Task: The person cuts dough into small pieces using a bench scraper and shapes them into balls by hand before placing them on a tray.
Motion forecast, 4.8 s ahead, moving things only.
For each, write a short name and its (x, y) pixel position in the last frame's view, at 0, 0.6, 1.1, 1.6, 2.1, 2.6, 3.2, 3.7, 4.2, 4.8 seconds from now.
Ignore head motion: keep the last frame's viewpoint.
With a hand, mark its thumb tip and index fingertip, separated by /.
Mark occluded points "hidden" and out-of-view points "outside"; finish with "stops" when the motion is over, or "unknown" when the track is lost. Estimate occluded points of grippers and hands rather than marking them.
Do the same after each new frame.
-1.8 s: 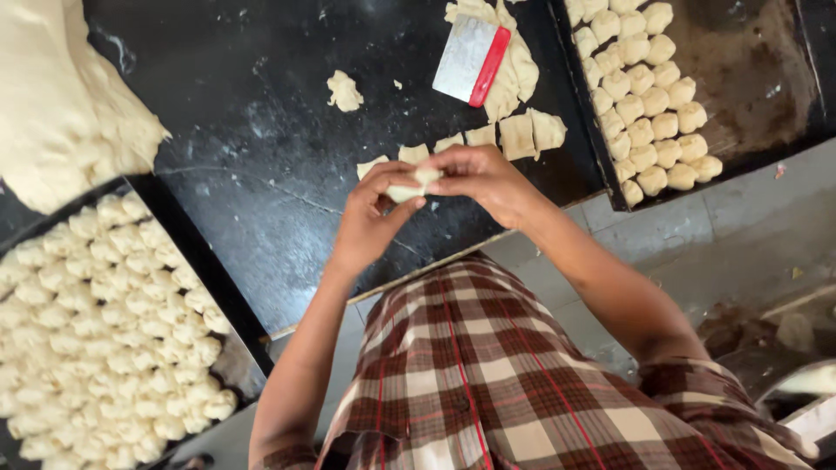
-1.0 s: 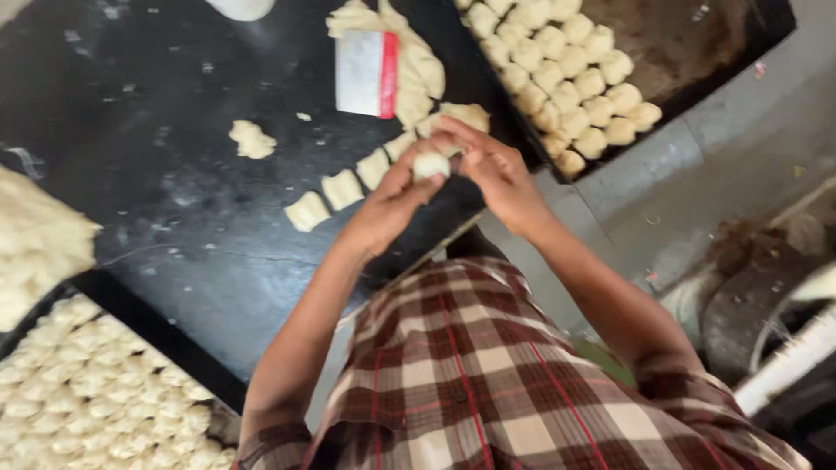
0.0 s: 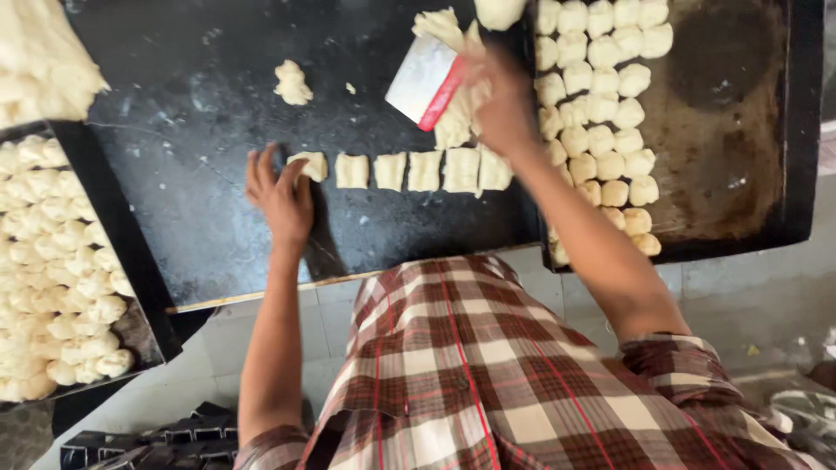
small dough piece: (308, 166) (250, 147) (332, 149) (372, 166) (437, 131) (499, 157) (669, 74) hidden hidden hidden
small dough piece: (351, 171) (351, 171) (351, 171) (351, 171) (351, 171) (351, 171) (354, 165) (260, 124) (317, 120) (328, 164)
ragged dough scrap: (293, 82) (306, 73) (320, 102) (320, 102) (320, 102) (320, 102) (320, 102) (302, 91) (341, 103) (341, 103)
left hand: (302, 176)/(303, 161) (215, 138)/(226, 118) (303, 155)/(314, 124) (357, 169)/(379, 146) (429, 134)/(444, 109) (505, 142)/(514, 102) (360, 192)/(369, 172) (242, 126)/(231, 112) (311, 122)/(319, 104) (324, 159)/(344, 140)
right hand: (484, 99)/(470, 65) (319, 95)/(319, 95) (317, 146)/(329, 82) (380, 164)/(373, 146) (449, 171)/(439, 156) (505, 168)/(514, 132) (630, 102)/(636, 88) (295, 113)/(293, 102) (311, 155)/(314, 102) (337, 158)/(337, 141)

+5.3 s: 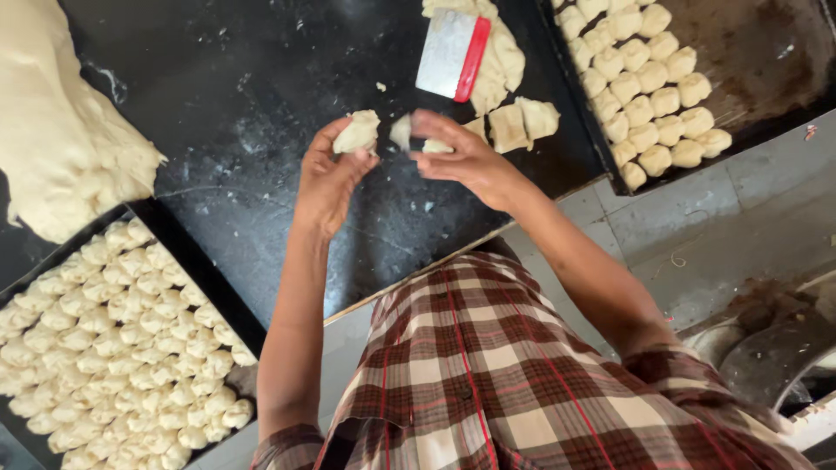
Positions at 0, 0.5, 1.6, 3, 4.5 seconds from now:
small dough piece: (357, 133) (468, 146) outside hidden hidden
small dough piece: (438, 146) (438, 146) (438, 146) (391, 180) (380, 149)
ragged dough scrap: (402, 131) (341, 149) stops
left hand: (370, 155)/(356, 130) (457, 162)/(449, 154) (516, 125)/(471, 44) (384, 183)/(384, 156) (381, 156)/(384, 134)
right hand: (428, 177)/(418, 154) (477, 151)/(471, 138) (713, 0)/outside (389, 178)/(391, 138) (404, 194)/(393, 177)

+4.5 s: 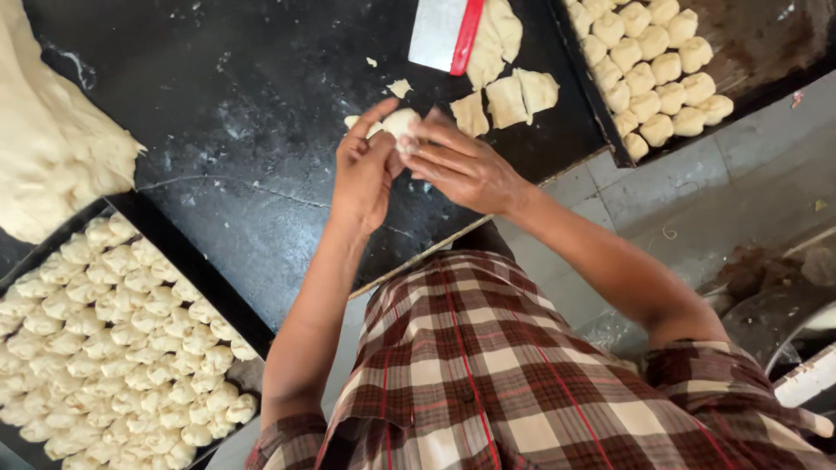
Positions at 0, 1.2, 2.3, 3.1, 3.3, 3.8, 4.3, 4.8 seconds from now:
small dough piece: (469, 114) (469, 114) (346, 164) (349, 180) (320, 133) (377, 135) (488, 108) (679, 27)
left hand: (400, 136)/(402, 112) (465, 135)/(471, 115) (321, 192)/(304, 153) (343, 192)/(322, 178) (319, 156)/(282, 128) (371, 150)/(363, 110) (496, 120)/(525, 85) (483, 95)/(494, 79)
right hand: (429, 175)/(417, 156) outside (329, 176)/(315, 154) (343, 170)/(331, 155) (332, 111)/(320, 92) (383, 134)/(371, 113) (522, 113)/(523, 81) (720, 5)/outside

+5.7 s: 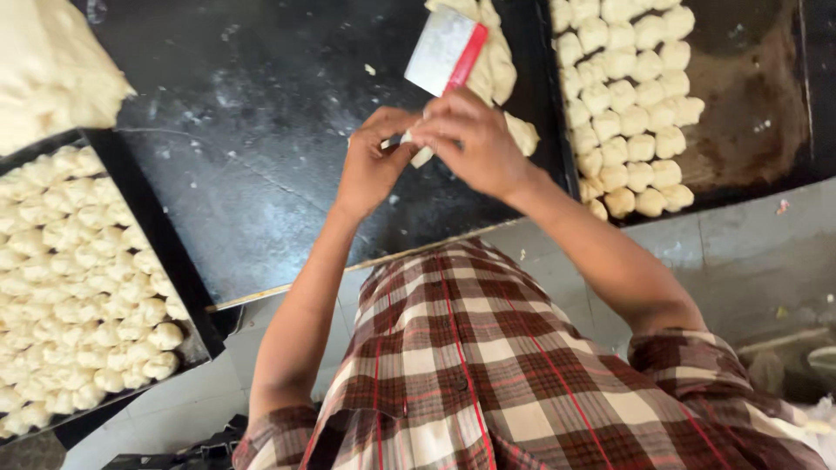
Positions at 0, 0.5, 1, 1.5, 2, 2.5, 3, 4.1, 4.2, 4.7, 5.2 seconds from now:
small dough piece: (418, 146) (372, 163) (384, 148) (393, 152) (469, 147) (757, 152) hidden hidden hidden hidden hidden
small dough piece: (521, 134) (521, 134) (521, 134) (521, 134) (521, 134) (521, 134) (505, 122) (327, 123) (343, 141) (334, 153) (326, 113)
ragged dough scrap: (377, 131) (377, 131) (377, 131) (377, 131) (377, 131) (377, 131) (377, 131) (322, 146) (314, 124) stops
left hand: (413, 150)/(415, 107) (360, 158)/(366, 132) (370, 167)/(376, 141) (385, 154)/(384, 142) (466, 154)/(487, 126) (613, 178)/(616, 86) (441, 130)/(437, 92) (312, 131)/(318, 113) (320, 147)/(329, 126) (311, 158)/(326, 130) (324, 137)/(318, 113)
right hand: (427, 150)/(416, 133) (370, 169)/(357, 151) (381, 152)/(380, 127) (402, 166)/(408, 130) (480, 148)/(485, 122) (734, 164)/(757, 149) (517, 144)/(505, 134) (321, 163)/(320, 147) (330, 151)/(337, 118) (327, 153)/(318, 130) (354, 181)/(359, 143)

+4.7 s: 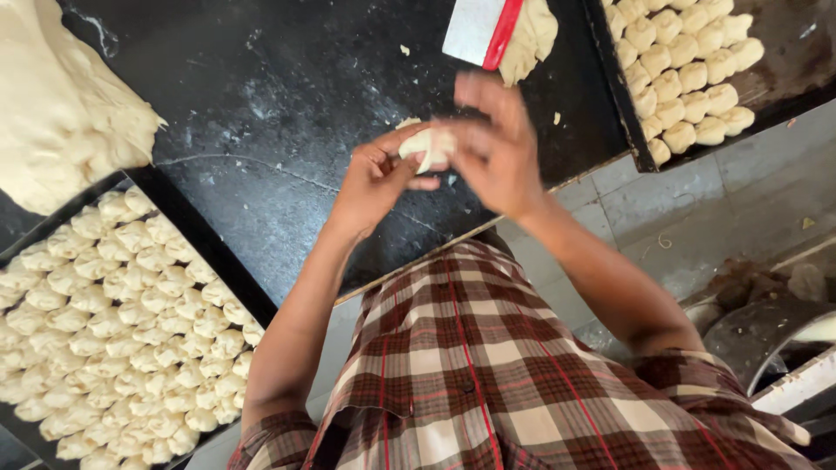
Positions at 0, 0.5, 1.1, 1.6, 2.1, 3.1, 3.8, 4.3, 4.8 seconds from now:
bench scraper with red handle: (482, 30) (482, 30) (482, 30) (482, 30) (453, 9) (329, 42) stops
small dough piece: (428, 148) (403, 106) (564, 115) outside hidden hidden hidden hidden hidden
ragged dough scrap: (409, 124) (409, 124) (409, 124) (409, 124) (409, 124) (361, 66) (379, 41) stops
long dough strip: (521, 52) (521, 52) (521, 52) (521, 52) (521, 52) (456, 139) (508, 114) (521, 99) (509, 111)
left hand: (416, 157)/(430, 124) (413, 132)/(405, 108) (558, 123)/(587, 92) (709, 54)/outside (446, 60)/outside (365, 92)/(353, 62) (488, 141)/(478, 85) (466, 142)/(466, 96) (409, 167)/(415, 129)
right hand: (440, 148)/(434, 124) (468, 172)/(466, 130) (573, 120)/(593, 79) (829, 88)/outside (564, 20)/outside (485, 128)/(452, 121) (523, 112)/(500, 93) (526, 138)/(557, 59) (496, 160)/(509, 85)

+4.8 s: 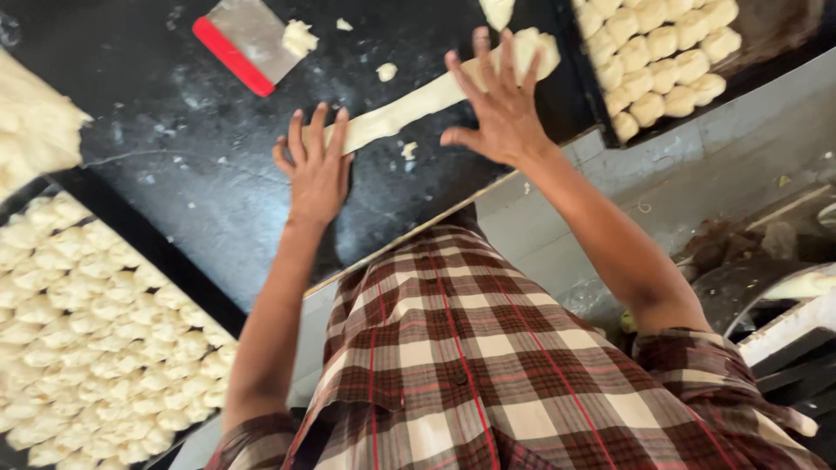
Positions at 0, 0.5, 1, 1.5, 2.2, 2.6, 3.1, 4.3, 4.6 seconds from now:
bench scraper with red handle: (248, 43) (248, 43) (248, 43) (248, 27) (303, 91) (376, 68) (431, 57) outside outside
long dough strip: (425, 101) (406, 110) (381, 93) (369, 93) (467, 55) (467, 55) (467, 55) hidden hidden
small dough piece: hidden hidden hidden hidden (293, 140) (299, 134) (291, 85) (340, 78) (336, 79)
left hand: (349, 159)/(349, 122) (319, 161)/(323, 129) (302, 169)/(293, 131) (303, 164)/(304, 143) (292, 159)/(288, 137) (288, 135)/(288, 117) (296, 97)/(274, 74) (351, 86)/(350, 58) (343, 111)/(348, 79)
right hand: (433, 149)/(441, 73) (351, 193)/(355, 111) (291, 81)/(281, 49) (273, 62)/outside (315, 74)/(317, 42) (378, 65)/(383, 31) (433, 40)/(444, 5) (379, 112)/(361, 99) (359, 90)/(344, 69)

